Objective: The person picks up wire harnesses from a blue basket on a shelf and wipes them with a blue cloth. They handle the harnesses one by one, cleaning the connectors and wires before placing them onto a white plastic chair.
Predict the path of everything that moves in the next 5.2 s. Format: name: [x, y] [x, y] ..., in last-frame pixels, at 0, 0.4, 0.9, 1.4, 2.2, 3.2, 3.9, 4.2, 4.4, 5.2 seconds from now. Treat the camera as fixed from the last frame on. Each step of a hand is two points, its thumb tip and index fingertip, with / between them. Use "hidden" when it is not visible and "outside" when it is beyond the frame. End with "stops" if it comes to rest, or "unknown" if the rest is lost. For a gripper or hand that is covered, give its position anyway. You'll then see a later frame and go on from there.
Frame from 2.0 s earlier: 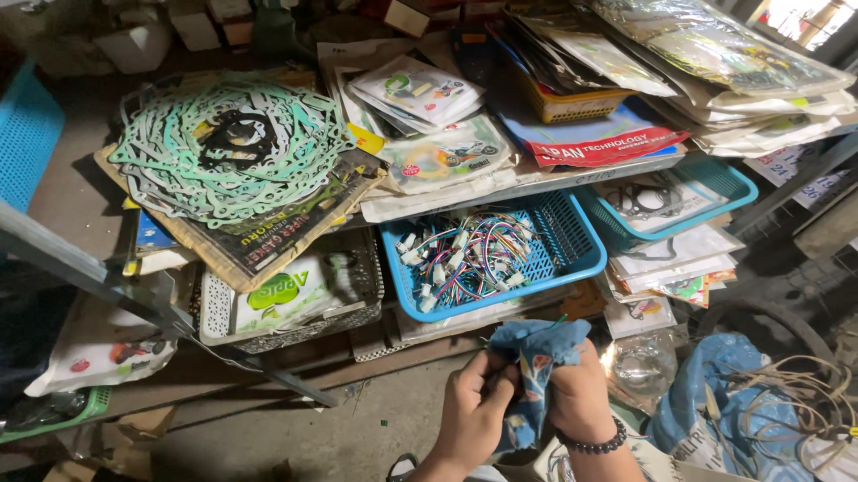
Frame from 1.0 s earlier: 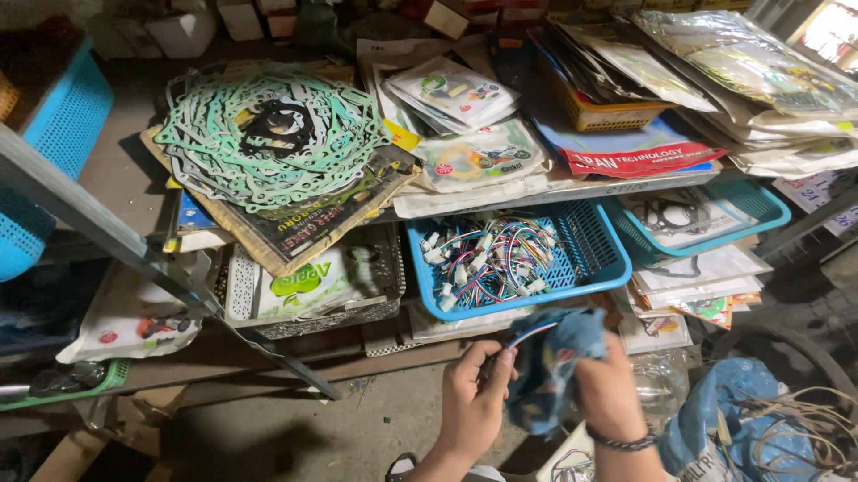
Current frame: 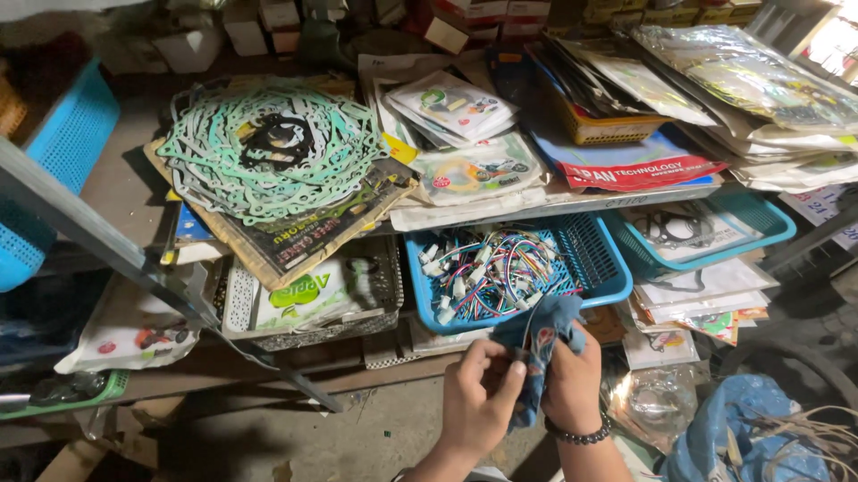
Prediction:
blue patterned cloth: [540, 348] [529, 343] [522, 333] [609, 391] outside outside outside outside outside outside
wire harness with red, yellow and green wires: hidden hidden hidden hidden hidden hidden hidden [623, 474] [642, 476] outside
left hand: [518, 371]/[512, 365] [508, 344]/[505, 343] [507, 329]/[505, 332] [604, 375]/[601, 375] outside [643, 477]/[644, 476] [606, 479]/[606, 473] [619, 478]/[623, 470] [638, 477]/[642, 471] outside
right hand: [547, 339]/[543, 338] [531, 324]/[522, 321] [532, 305]/[522, 302] [627, 374]/[621, 375] outside outside outside outside outside outside

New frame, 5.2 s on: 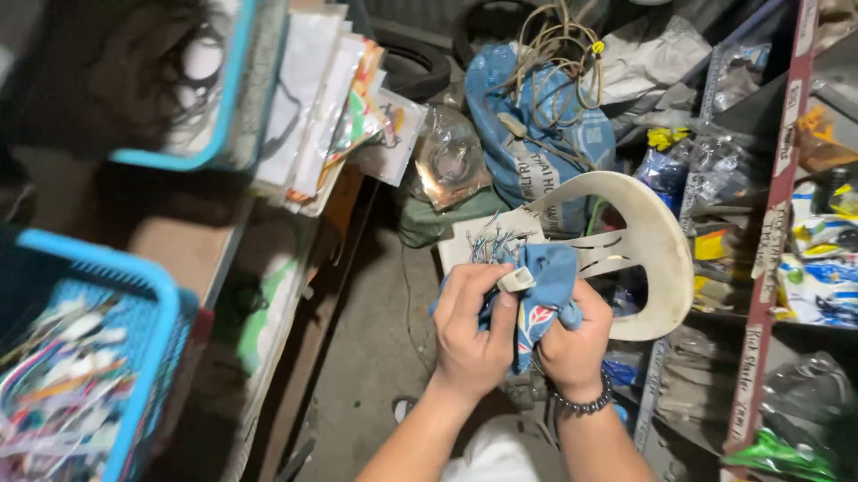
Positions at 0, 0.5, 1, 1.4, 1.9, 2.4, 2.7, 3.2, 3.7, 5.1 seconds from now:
blue patterned cloth: [543, 295] outside outside outside outside outside outside outside outside outside
wire harness with red, yellow and green wires: [516, 280] outside outside outside outside outside outside outside hidden outside
left hand: [509, 290]/[514, 268] outside outside outside outside outside outside outside outside outside
right hand: [529, 294]/[532, 311] outside outside outside outside outside outside outside outside outside

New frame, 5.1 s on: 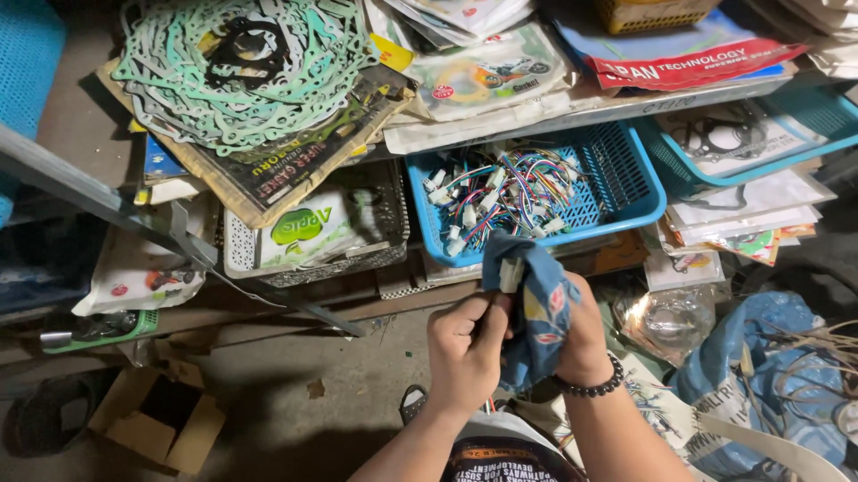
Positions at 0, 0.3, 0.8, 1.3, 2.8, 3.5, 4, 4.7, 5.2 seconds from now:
blue patterned cloth: [534, 305] [530, 307] [534, 308] [538, 310] [553, 309] [562, 342] [580, 317] [547, 303] [543, 296]
wire harness with red, yellow and green wires: [509, 278] [517, 285] [514, 276] [520, 286] [544, 273] [543, 290] [539, 292] [512, 318] [527, 306]
left hand: [505, 311]/[510, 327] [507, 319]/[510, 323] [503, 301]/[500, 292] [516, 321]/[511, 320] [525, 318]/[520, 309] [548, 308]/[543, 293] [540, 306]/[534, 275] [525, 324]/[516, 303] [526, 329]/[517, 320]
right hand: [546, 292]/[527, 293] [546, 293]/[533, 293] [545, 301]/[534, 293] [549, 295]/[541, 291] [552, 308]/[547, 299] [564, 321]/[552, 313] [618, 285]/[602, 275] [552, 291]/[548, 277] [571, 282]/[554, 277]

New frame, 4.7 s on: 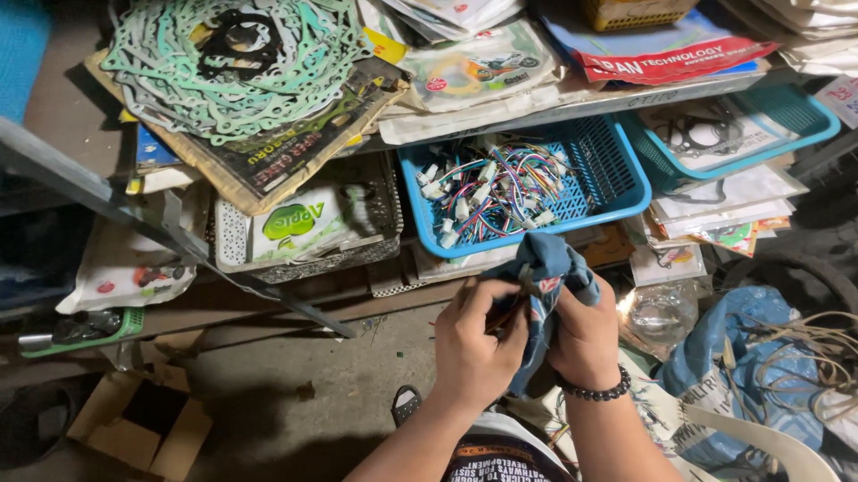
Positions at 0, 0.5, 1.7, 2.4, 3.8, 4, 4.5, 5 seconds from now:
blue patterned cloth: [544, 295] [540, 289] [530, 272] [530, 285] [525, 317] [530, 313] [531, 296] [532, 301]
wire harness with red, yellow and green wires: [511, 308] [526, 296] [512, 287] [496, 251] [490, 283] [488, 285] [475, 250] [539, 262]
left hand: [524, 314]/[516, 293] [525, 319]/[516, 309] [503, 302]/[504, 290] [495, 280]/[493, 254] [503, 288]/[500, 287] [487, 291]/[480, 280] [455, 284]/[448, 272] [523, 310]/[512, 320]
right hand: [550, 283]/[545, 270] [567, 275]/[551, 271] [545, 298]/[545, 252] [518, 282]/[520, 262] [531, 302]/[516, 307] [528, 309]/[526, 310] [551, 281]/[544, 286] [554, 298]/[543, 286]

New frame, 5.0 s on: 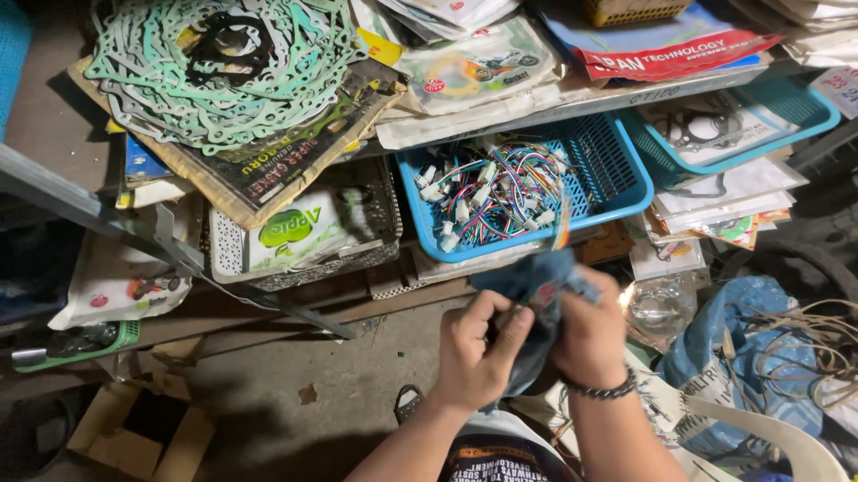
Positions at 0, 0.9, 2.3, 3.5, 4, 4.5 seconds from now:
blue patterned cloth: [536, 305] [546, 292] [566, 281] [551, 262] [562, 280] [550, 311]
wire harness with red, yellow and green wires: [543, 268] [527, 303] [520, 282] [537, 280] [551, 287] [554, 253]
left hand: [529, 318]/[518, 328] [518, 337]/[505, 347] [517, 316]/[504, 331] [541, 305]/[541, 312] [547, 314]/[547, 326] [533, 314]/[541, 315]
right hand: [558, 301]/[547, 290] [571, 258]/[569, 263] [590, 250]/[566, 242] [557, 240]/[549, 243] [578, 254]/[571, 250] [553, 297]/[544, 298]

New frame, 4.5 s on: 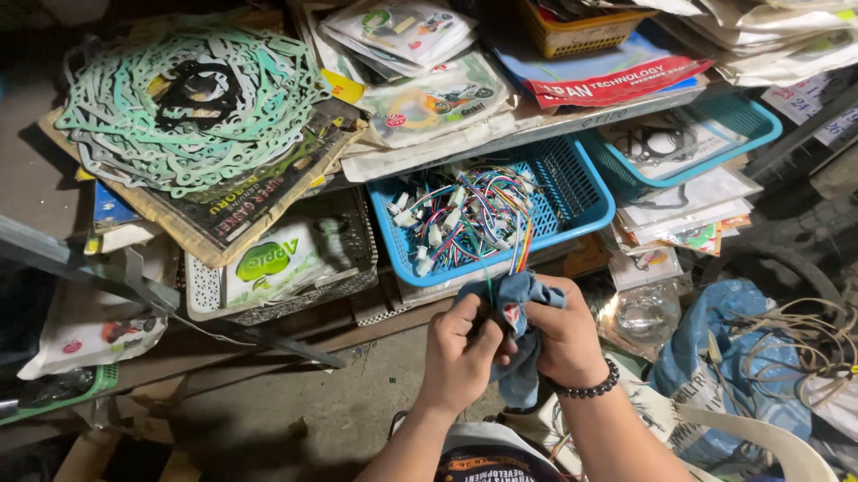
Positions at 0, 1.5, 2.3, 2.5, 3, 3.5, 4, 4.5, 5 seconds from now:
blue patterned cloth: [516, 321] [515, 325] [514, 331] [520, 310] [511, 322] [519, 298] [519, 303] [516, 308] [504, 282]
wire harness with red, yellow and green wires: [516, 265] [519, 271] [523, 269] [512, 314] [514, 269] [501, 317] [506, 303] [514, 252] hidden
left hand: [500, 325]/[507, 326] [505, 333]/[497, 341] [497, 341]/[503, 347] [503, 337]/[505, 361] [488, 332]/[497, 341] [504, 330]/[501, 350] [506, 326]/[505, 347] [504, 308]/[507, 312] [481, 288]/[458, 259]
right hand: [519, 307]/[510, 309] [517, 315]/[511, 310] [517, 324]/[508, 314] [532, 293]/[525, 292] [508, 319]/[501, 314] [527, 283]/[517, 280] [526, 284]/[521, 283] [514, 298]/[511, 298] [511, 234]/[500, 226]

